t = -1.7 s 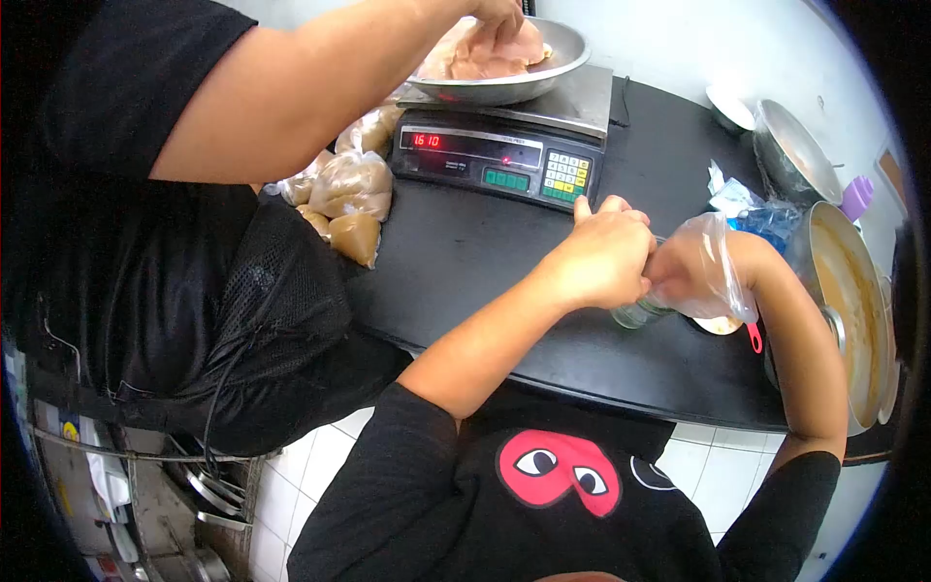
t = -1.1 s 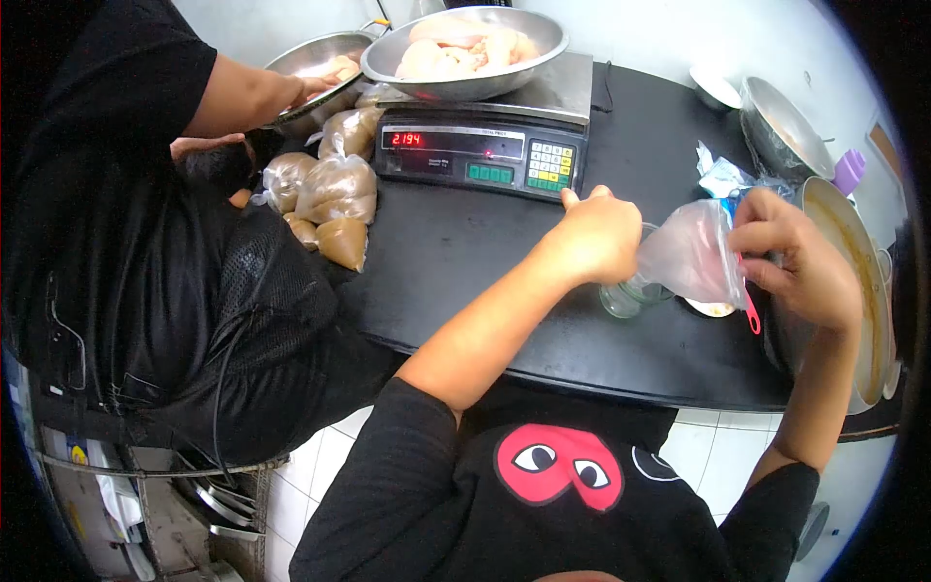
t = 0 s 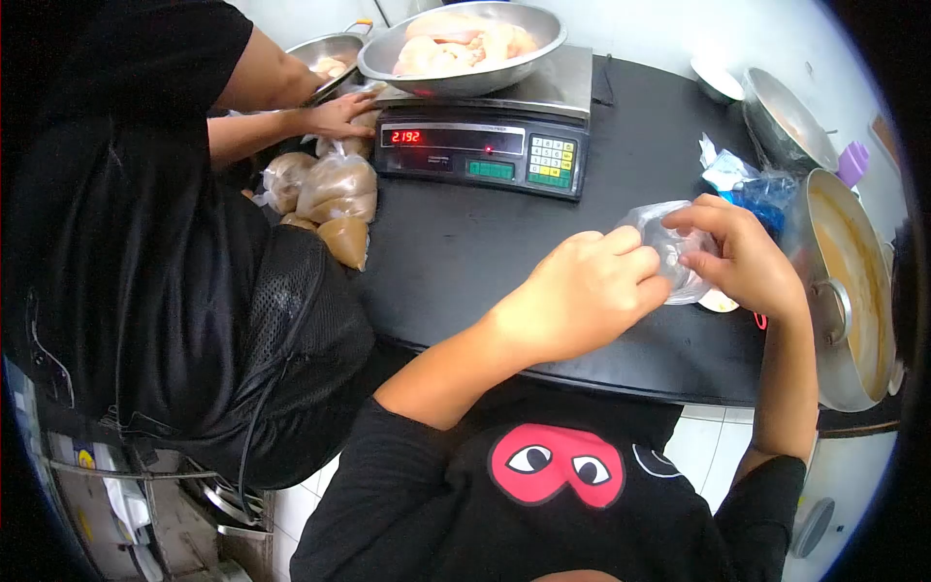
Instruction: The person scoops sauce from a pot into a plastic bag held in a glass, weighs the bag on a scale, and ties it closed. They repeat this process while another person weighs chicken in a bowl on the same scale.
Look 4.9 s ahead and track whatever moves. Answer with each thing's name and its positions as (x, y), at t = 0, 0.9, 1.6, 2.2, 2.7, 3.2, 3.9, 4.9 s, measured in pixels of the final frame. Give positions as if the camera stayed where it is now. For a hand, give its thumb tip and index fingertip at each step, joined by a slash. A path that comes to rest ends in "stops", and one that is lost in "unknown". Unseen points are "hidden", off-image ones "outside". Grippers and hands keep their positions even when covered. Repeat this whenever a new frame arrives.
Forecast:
clear plastic bag: (669, 253) (642, 236) (634, 218) (633, 233) (630, 237) (631, 244) stops
clear drinking glass: (658, 268) (658, 268) (658, 268) (660, 245) (664, 242) (665, 246) (659, 233) (660, 232)
red plastic scoop: (759, 317) (759, 317) (759, 317) (759, 317) (759, 317) (759, 317) (759, 317) (728, 246)
left hand: (637, 306)/(656, 290) (615, 262)/(608, 256) (598, 214)/(599, 183) (603, 200)/(607, 211) (604, 185)/(616, 185) (632, 298)/(620, 207) (626, 301)/(622, 210) (624, 308)/(618, 200)
right hand: (691, 263)/(674, 226) (664, 264)/(667, 219) (677, 208)/(672, 198) (667, 208)/(661, 219) (655, 218)/(655, 229) (669, 225)/(659, 230) (713, 268)/(704, 225) (750, 302)/(754, 284)

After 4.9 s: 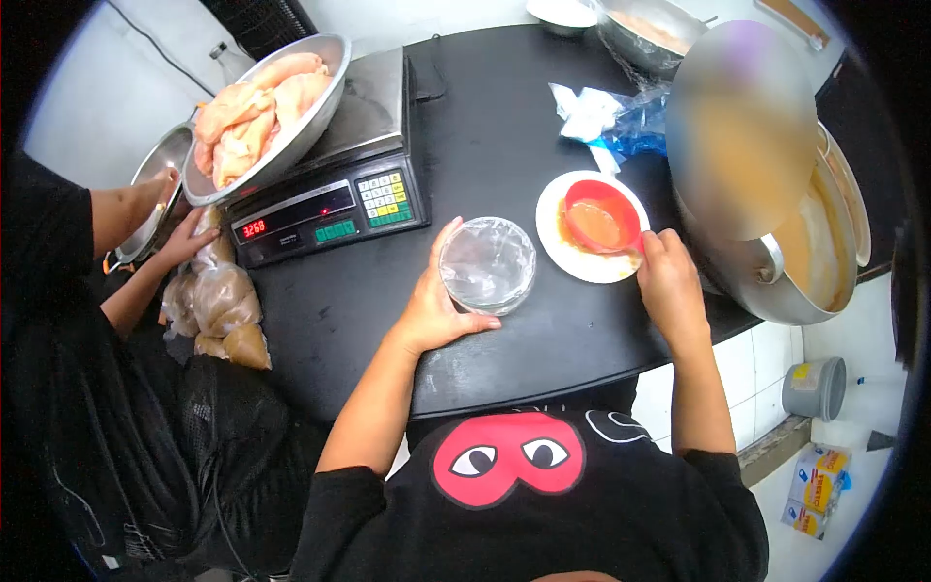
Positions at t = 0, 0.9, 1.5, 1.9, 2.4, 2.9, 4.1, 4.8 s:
red plastic scoop: (601, 218) (603, 219) (651, 186) (817, 145) (799, 210) (801, 253) (750, 241) (746, 199)
left hand: (500, 329)/(456, 221) (499, 328)/(459, 223) (497, 329)/(461, 223) (493, 325)/(456, 219) (491, 327)/(449, 218) (494, 330)/(451, 220) (510, 329)/(439, 219) (505, 317)/(436, 223)
right hand: (651, 259)/(650, 239) (653, 257)/(665, 245) (705, 263)/(705, 253) (859, 246)/(858, 224) (824, 232)/(826, 224) (821, 256)/(821, 251) (786, 273)/(776, 266) (789, 244)/(783, 241)

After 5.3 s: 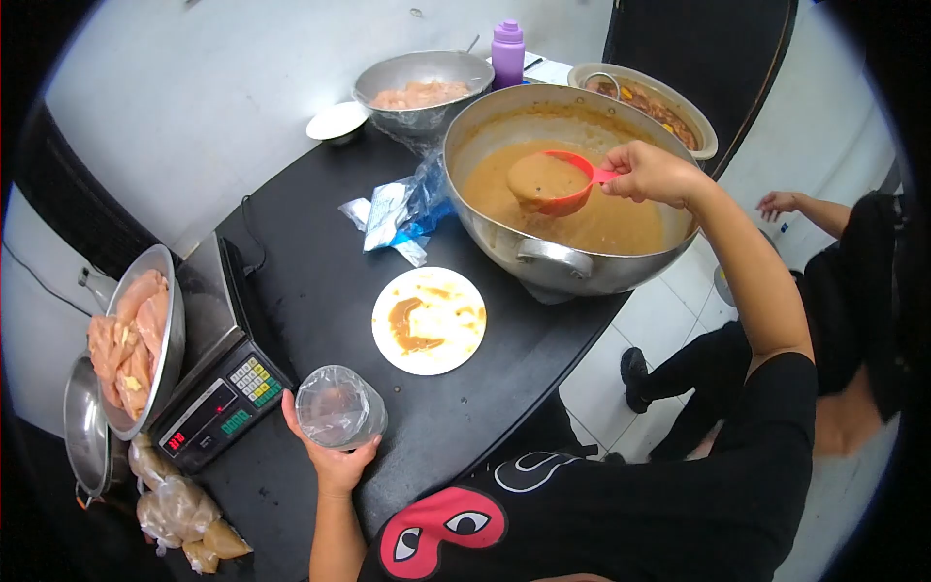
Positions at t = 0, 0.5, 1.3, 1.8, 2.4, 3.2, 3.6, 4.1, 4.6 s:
red plastic scoop: (554, 182) (551, 177) (535, 166) (507, 205) (503, 187) (544, 162) (548, 160) (546, 152) (524, 167)
right hand: (604, 191)/(605, 189) (597, 181)/(603, 182) (586, 182)/(591, 181) (563, 219)/(564, 221) (565, 197)/(562, 197) (589, 169)/(594, 167) (594, 165)/(598, 162) (592, 159)/(598, 159) (570, 177)/(574, 181)

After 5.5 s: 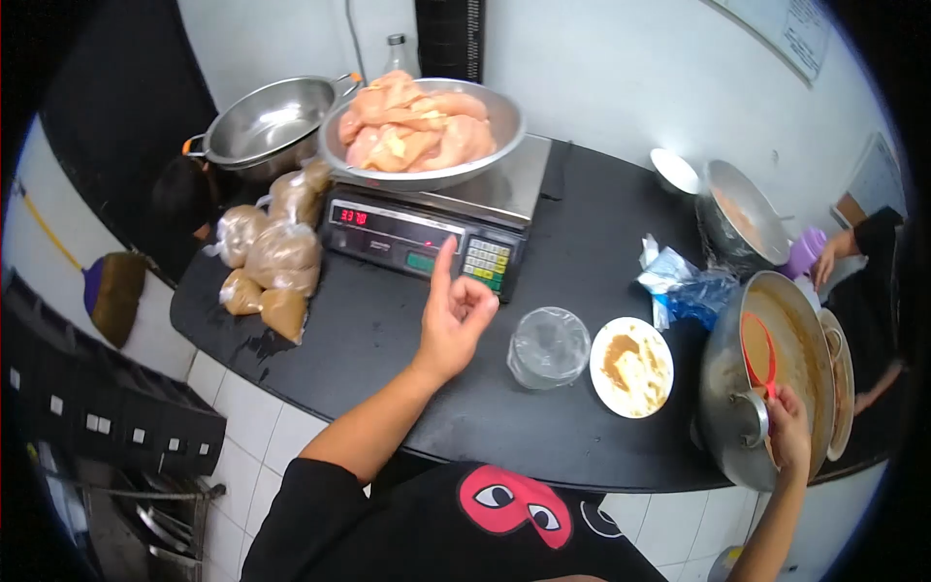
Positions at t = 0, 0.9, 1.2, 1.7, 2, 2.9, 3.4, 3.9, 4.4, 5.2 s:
left hand: (494, 304)/(451, 242) (456, 270)/(415, 222) (459, 271)/(423, 223) (463, 275)/(433, 225) (464, 276)/(435, 227) (487, 295)/(468, 238) (482, 294)/(465, 241) (487, 298)/(475, 249) stops

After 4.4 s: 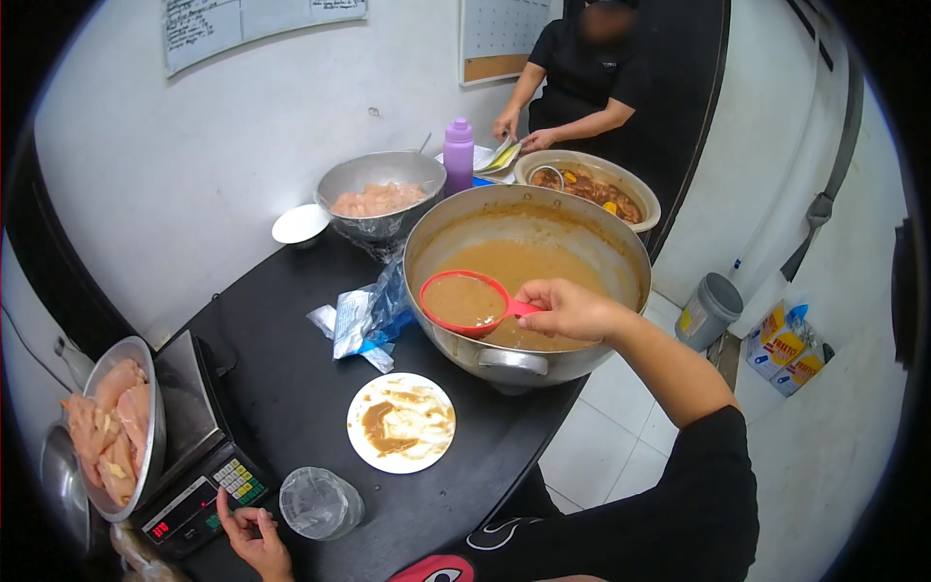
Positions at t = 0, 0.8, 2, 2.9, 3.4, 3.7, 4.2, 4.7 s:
left hand: (258, 510)/(216, 489) (259, 510)/(214, 489) (261, 509)/(216, 488) (263, 511)/(231, 488) (266, 508)/(229, 485) (239, 515)/(188, 504) (237, 510)/(198, 496) (243, 507)/(202, 493)

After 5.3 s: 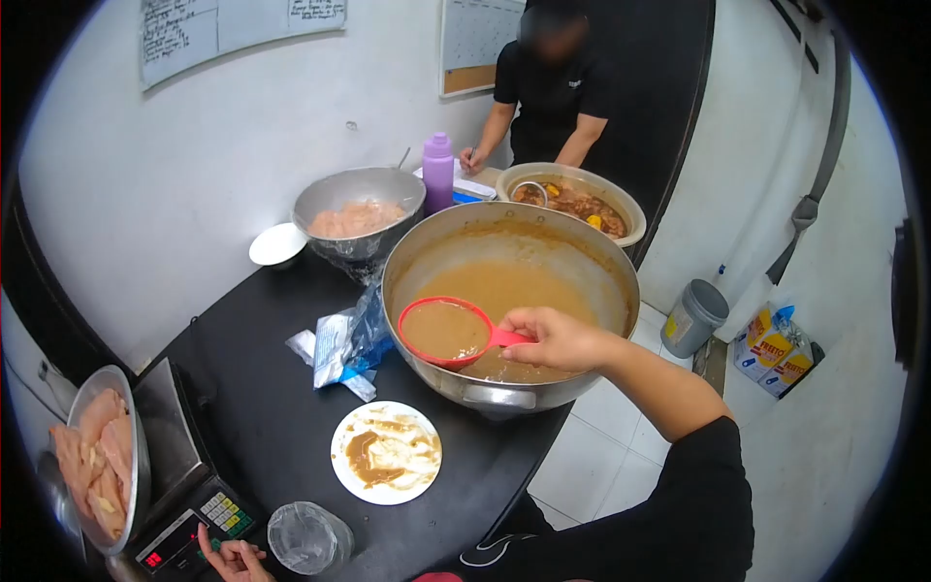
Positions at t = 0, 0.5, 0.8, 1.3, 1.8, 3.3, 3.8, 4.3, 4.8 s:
red plastic scoop: (445, 332) (444, 331) (444, 332) (445, 328) (448, 280) (426, 250) (419, 245) (405, 244) (390, 239)
right hand: (502, 353)/(498, 347) (502, 355)/(499, 349) (502, 354)/(499, 349) (502, 346)/(500, 344) (486, 293)/(492, 294) (461, 255)/(469, 263) (455, 250)/(463, 259) (439, 250)/(448, 259) (421, 244)/(430, 252)

